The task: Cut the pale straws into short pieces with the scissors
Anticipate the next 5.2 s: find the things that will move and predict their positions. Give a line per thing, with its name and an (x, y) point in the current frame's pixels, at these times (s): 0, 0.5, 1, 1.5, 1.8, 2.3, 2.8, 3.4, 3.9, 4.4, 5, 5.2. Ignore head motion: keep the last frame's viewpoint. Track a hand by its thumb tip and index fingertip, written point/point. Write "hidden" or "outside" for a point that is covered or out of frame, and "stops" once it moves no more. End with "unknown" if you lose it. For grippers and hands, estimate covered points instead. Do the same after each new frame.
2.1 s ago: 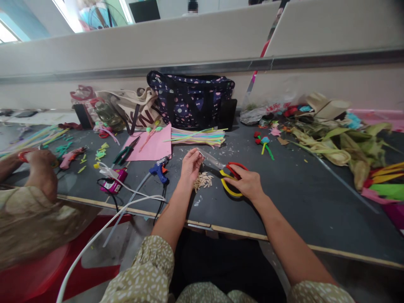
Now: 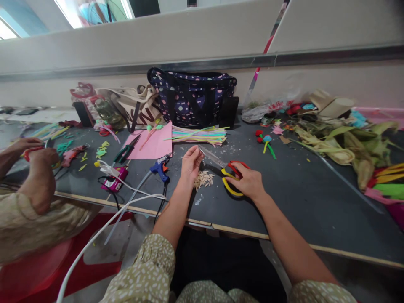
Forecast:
red and yellow scissors: (225, 169) (225, 169) (224, 169) (224, 170) (224, 170) (224, 169) (231, 163) (239, 158) (244, 155) (244, 154) (241, 155) (238, 158)
small pale straw piece: hidden hidden hidden hidden hidden hidden hidden (233, 182) (233, 182) (233, 182) (232, 180) (220, 158)
left hand: (200, 150)/(197, 147) (200, 150)/(197, 148) (200, 151)/(197, 148) (200, 151)/(197, 149) (200, 151)/(197, 148) (201, 150)/(197, 148) (200, 150)/(197, 147) (199, 152)/(198, 149) (199, 152)/(203, 153) (234, 180)/(235, 179) (232, 178)/(232, 179) (220, 160)/(220, 160)
right hand: (227, 177)/(231, 164) (226, 178)/(231, 164) (226, 178)/(230, 165) (226, 177)/(230, 165) (226, 177)/(230, 165) (226, 177)/(230, 166) (229, 174)/(237, 162) (237, 167)/(244, 158) (241, 164)/(249, 157) (243, 162)/(248, 157) (239, 165)/(246, 159) (237, 167)/(243, 159)

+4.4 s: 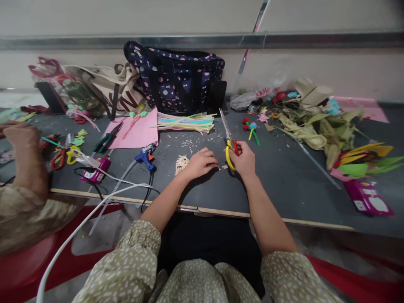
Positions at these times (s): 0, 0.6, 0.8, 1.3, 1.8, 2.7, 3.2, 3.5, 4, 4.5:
red and yellow scissors: (230, 141) (227, 143) (224, 145) (216, 153) (213, 156) stops
small pale straw piece: (219, 168) (218, 167) (206, 145) (190, 137) (185, 136) stops
left hand: (219, 166)/(220, 166) (218, 164)/(217, 166) (205, 147)/(205, 148) (191, 139)/(189, 136) (186, 136)/(184, 136) stops
right hand: (228, 149)/(233, 145) (225, 152)/(231, 146) (222, 154)/(228, 146) (216, 160)/(220, 149) (213, 165)/(219, 151) stops

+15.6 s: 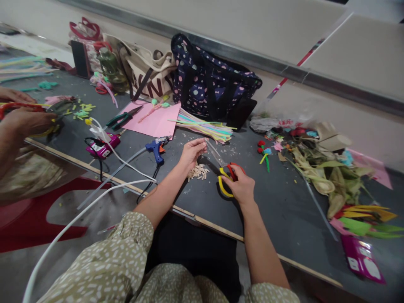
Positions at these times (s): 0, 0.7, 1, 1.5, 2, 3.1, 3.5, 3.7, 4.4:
red and yellow scissors: (223, 168) (232, 164) (231, 164) (239, 162) (257, 159) (252, 159) (252, 159) (252, 159) (248, 159)
small pale straw piece: (205, 141) (206, 141) (206, 140) (209, 152) hidden hidden hidden hidden hidden
small pale straw piece: hidden hidden hidden hidden (234, 182) (234, 182) (234, 182) (234, 182) (221, 155)
left hand: (208, 144)/(206, 140) (207, 143)/(207, 139) (207, 144)/(207, 138) (204, 150)/(209, 154) (223, 164)/(226, 164) (198, 155)/(207, 154) (227, 173)/(229, 172) (232, 185)/(237, 181) (219, 157)/(219, 158)
right hand: (222, 176)/(230, 166) (225, 173)/(236, 165) (226, 173)/(237, 165) (236, 168)/(245, 164) (252, 164)/(257, 164) (246, 165)/(253, 164) (246, 165)/(253, 164) (246, 165)/(253, 164) (242, 166)/(250, 164)

